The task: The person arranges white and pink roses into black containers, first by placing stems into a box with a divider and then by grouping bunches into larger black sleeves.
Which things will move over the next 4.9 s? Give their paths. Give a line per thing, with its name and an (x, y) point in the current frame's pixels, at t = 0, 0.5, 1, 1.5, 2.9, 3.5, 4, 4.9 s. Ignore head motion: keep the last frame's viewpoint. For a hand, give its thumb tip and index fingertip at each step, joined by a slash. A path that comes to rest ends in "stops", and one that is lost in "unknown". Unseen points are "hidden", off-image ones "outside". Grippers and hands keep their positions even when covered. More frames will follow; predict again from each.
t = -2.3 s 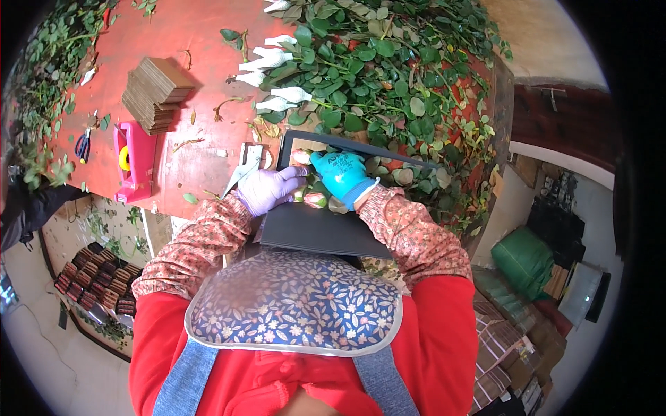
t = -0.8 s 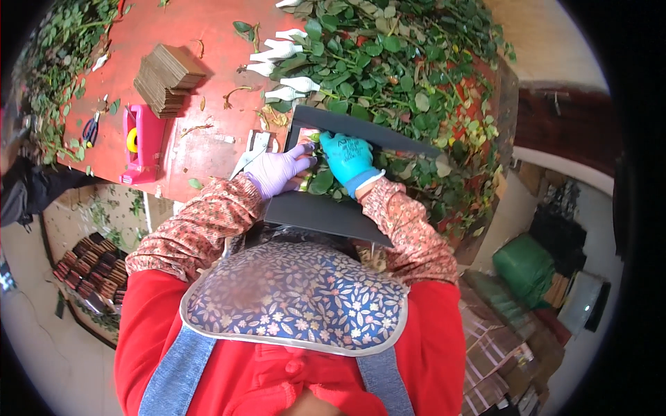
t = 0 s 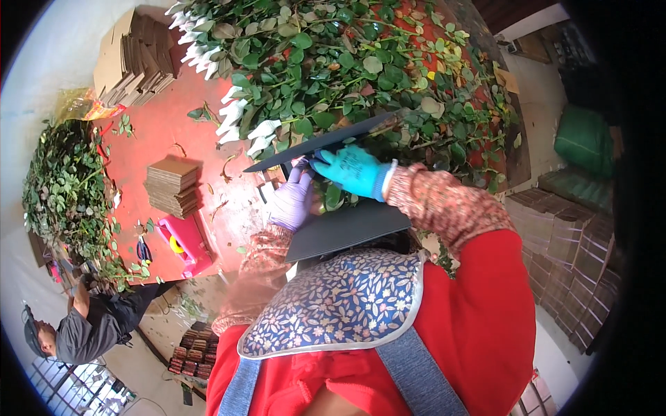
black corrugated sheet: hidden hidden hidden hidden (374, 282) (477, 135) (212, 33) (277, 103)
left hand: (311, 188)/(313, 170) (297, 191)/(299, 177) (319, 198)/(318, 175) (272, 197)/(268, 188) (370, 310)/(382, 308) (407, 315)/(427, 307) (212, 171)/(212, 141) (259, 179)/(263, 162)
right hand: (335, 176)/(316, 159) (345, 176)/(328, 162) (348, 174)/(331, 159) (485, 194)/(460, 215) (398, 284)/(391, 283) unknown

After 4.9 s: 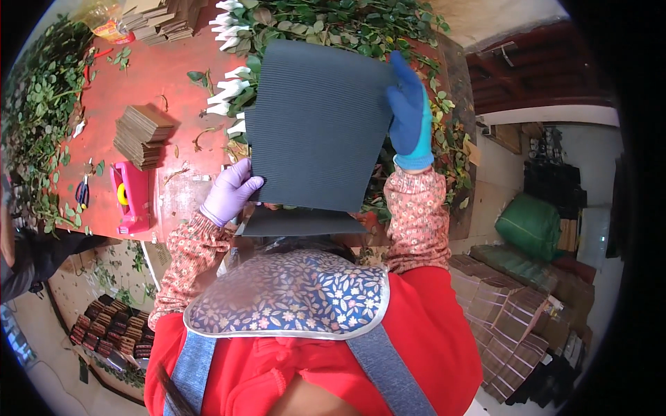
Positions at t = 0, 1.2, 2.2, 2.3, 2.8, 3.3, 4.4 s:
black corrugated sheet: (317, 125) (312, 151) (318, 154) (319, 155) (330, 151) (334, 153) (330, 159)
small brown cardboard piece: (152, 120) (152, 120) (156, 119) (155, 123) (302, 185) stops
left hand: (261, 180)/(268, 165) (272, 186)/(256, 183) (153, 113)/(138, 118) (145, 124)/(136, 125) (296, 191)/(293, 184) (296, 187)/(288, 184) (275, 208)/(270, 206)
right hand: (398, 92)/(401, 59) (308, 204)/(290, 175) (312, 208)/(301, 192) (312, 208)/(299, 190) (317, 206)/(301, 187) (310, 207)/(296, 181) (311, 212)/(298, 183)

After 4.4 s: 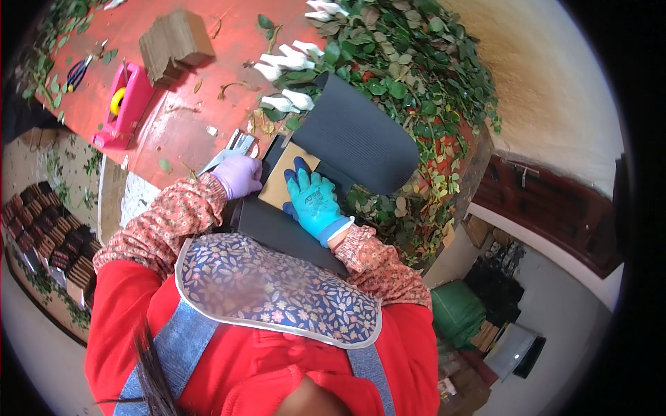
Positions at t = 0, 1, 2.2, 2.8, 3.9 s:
small brown cardboard piece: (288, 175) (279, 185) (291, 186) (282, 191) (287, 190)
leafy roses with white bud nets: hidden (409, 42) (401, 65) (383, 38) (378, 66)
left hand: (256, 184)/(253, 179) (259, 183)/(264, 174) (274, 182)/(283, 178) (264, 192)/(270, 176) (272, 194)/(278, 177)
right hand: (288, 206)/(291, 172) (415, 73)/(408, 59) (438, 118)/(444, 119) (377, 49)/(384, 47) (420, 89)/(418, 77)

